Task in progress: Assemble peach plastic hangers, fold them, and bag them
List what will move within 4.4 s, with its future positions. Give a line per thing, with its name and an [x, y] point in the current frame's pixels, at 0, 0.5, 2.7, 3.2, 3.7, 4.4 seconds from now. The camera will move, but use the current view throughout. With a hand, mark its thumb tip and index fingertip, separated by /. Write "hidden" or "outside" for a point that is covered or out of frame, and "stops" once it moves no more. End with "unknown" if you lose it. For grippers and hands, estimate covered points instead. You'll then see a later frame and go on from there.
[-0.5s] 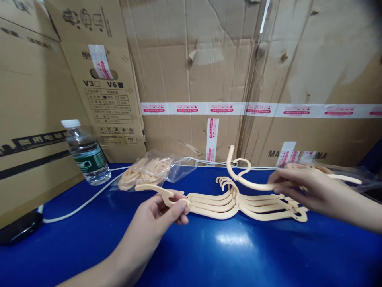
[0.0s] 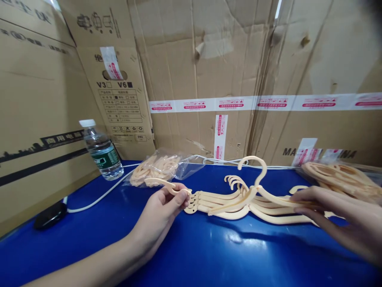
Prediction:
peach folding hanger: [254, 191] [264, 199] [247, 203] [253, 219] [250, 210] [241, 190]
peach folding hanger: [249, 209] [249, 209] [249, 209] [249, 209] [255, 204] [244, 185]
peach hanger end piece: [169, 187] [179, 194] [176, 228] [173, 220] [184, 203] [184, 197]
row of peach hangers: [244, 199] [244, 199] [244, 199] [244, 199] [247, 196] [238, 179]
left hand: [191, 190]/[186, 192] [197, 200]/[193, 208] [218, 270]/[236, 241] [211, 259]/[215, 227] [213, 258]/[227, 232] unknown
right hand: [299, 207]/[294, 201] [297, 217]/[288, 208] [291, 225]/[285, 223] [299, 238]/[293, 239] [273, 227]/[258, 198] [254, 197]/[249, 175]

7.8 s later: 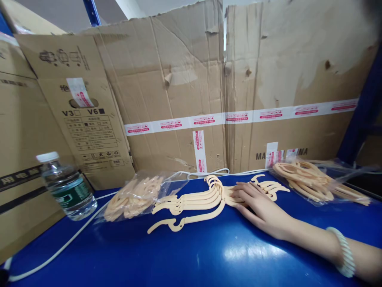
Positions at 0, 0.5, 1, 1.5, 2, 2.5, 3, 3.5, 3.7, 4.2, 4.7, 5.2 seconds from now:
peach folding hanger: [224, 200] [224, 200] [224, 200] [222, 199] [222, 199] [224, 200] [227, 203] [231, 196] [235, 190] [236, 188] [231, 197] [224, 206]
peach hanger end piece: [169, 222] [169, 222] [169, 222] [169, 209] [168, 212] [170, 211] [171, 211] [174, 218] [176, 219] [170, 212] [165, 214] [186, 232]
right hand: [238, 206]/[232, 201] [238, 206]/[233, 202] [244, 219]/[236, 191] [237, 222]/[232, 191] [261, 217]/[248, 196] [259, 212]/[250, 210] [261, 212]/[259, 216] [264, 213]/[268, 216] [266, 209]/[270, 212] [270, 212]/[272, 210] [269, 221]/[270, 220] [268, 234]/[264, 231]

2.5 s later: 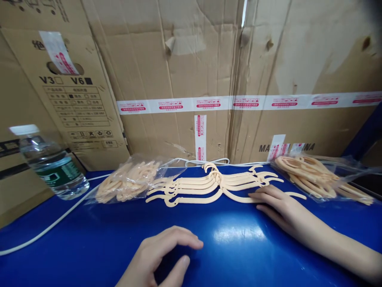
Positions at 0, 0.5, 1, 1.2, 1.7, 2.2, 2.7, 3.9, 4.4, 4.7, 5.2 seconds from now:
peach folding hanger: [221, 190] [224, 192] [230, 186] [234, 180] [238, 178] [231, 187] [223, 196] [216, 194] [230, 273] [229, 283] [226, 268]
peach hanger end piece: [165, 198] [165, 197] [169, 205] [171, 207] [165, 199] [158, 202] [181, 222] [177, 216] [185, 229] [194, 238] [211, 231]
left hand: [187, 253]/[202, 247] [189, 242]/[195, 240] [182, 232]/[188, 226] [181, 232]/[187, 225] [176, 226]/[169, 198] [178, 224]/[169, 192] [183, 228]/[189, 206] [177, 218]/[181, 225] [187, 222]/[183, 210] [194, 232]/[191, 214] [201, 260]/[204, 234]
right hand: [257, 204]/[248, 201] [260, 205]/[257, 207] [264, 205]/[267, 209] [268, 202]/[271, 205] [272, 206]/[274, 204] [270, 215]/[271, 214] [268, 227]/[264, 225] [272, 215]/[262, 196] [261, 226]/[255, 209] [261, 250]/[257, 219] outside/[244, 254]

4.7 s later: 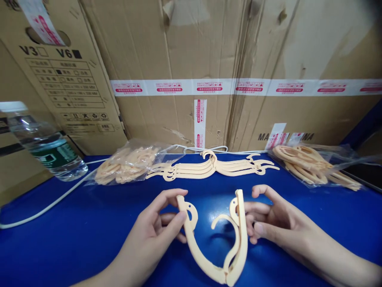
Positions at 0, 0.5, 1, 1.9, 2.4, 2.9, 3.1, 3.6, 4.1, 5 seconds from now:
peach folding hanger: [221, 251] [219, 239] [219, 220] [231, 235] [231, 237] [217, 217] [216, 215] stops
peach hanger end piece: [190, 214] [207, 207] [210, 194] hidden hidden hidden hidden hidden hidden hidden
left hand: [190, 209]/[188, 194] [196, 233]/[199, 211] [204, 263]/[208, 206] outside/[223, 232] [206, 286]/[225, 243] [201, 283]/[215, 225] [200, 279]/[214, 223] [199, 276]/[212, 221] [199, 274]/[209, 218] [196, 266]/[206, 217]
right hand: [253, 224]/[251, 199] [264, 270]/[236, 227] [262, 259]/[236, 214] [246, 257]/[221, 215] [257, 262]/[231, 231] [250, 262]/[223, 212] [252, 273]/[224, 213] [255, 282]/[225, 216] [254, 285]/[224, 216] [253, 257]/[229, 208]

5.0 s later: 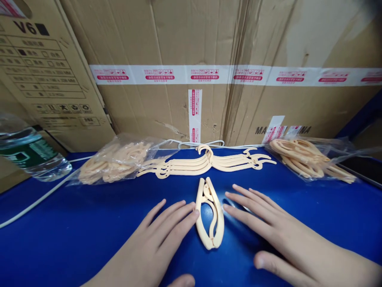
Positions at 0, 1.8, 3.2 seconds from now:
peach folding hanger: [212, 166] [250, 150] [207, 178]
left hand: [190, 271]/[201, 218] [164, 213]/[166, 183] [166, 204]/[173, 190]
right hand: [251, 259]/[225, 207] [287, 170]/[279, 164] [280, 198]/[264, 177]

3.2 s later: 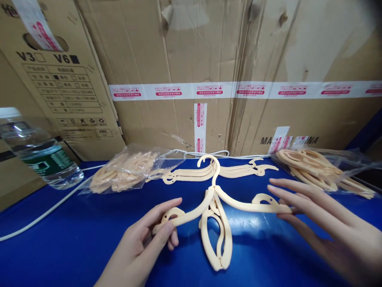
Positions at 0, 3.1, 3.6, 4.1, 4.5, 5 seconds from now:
peach folding hanger: [216, 234] [216, 234] [211, 230] [208, 226] [205, 224] [206, 223]
peach folding hanger: [214, 190] [236, 267] [252, 232] [244, 236] [240, 233] [238, 227]
left hand: [173, 216]/[179, 201] outside/[215, 242] unknown

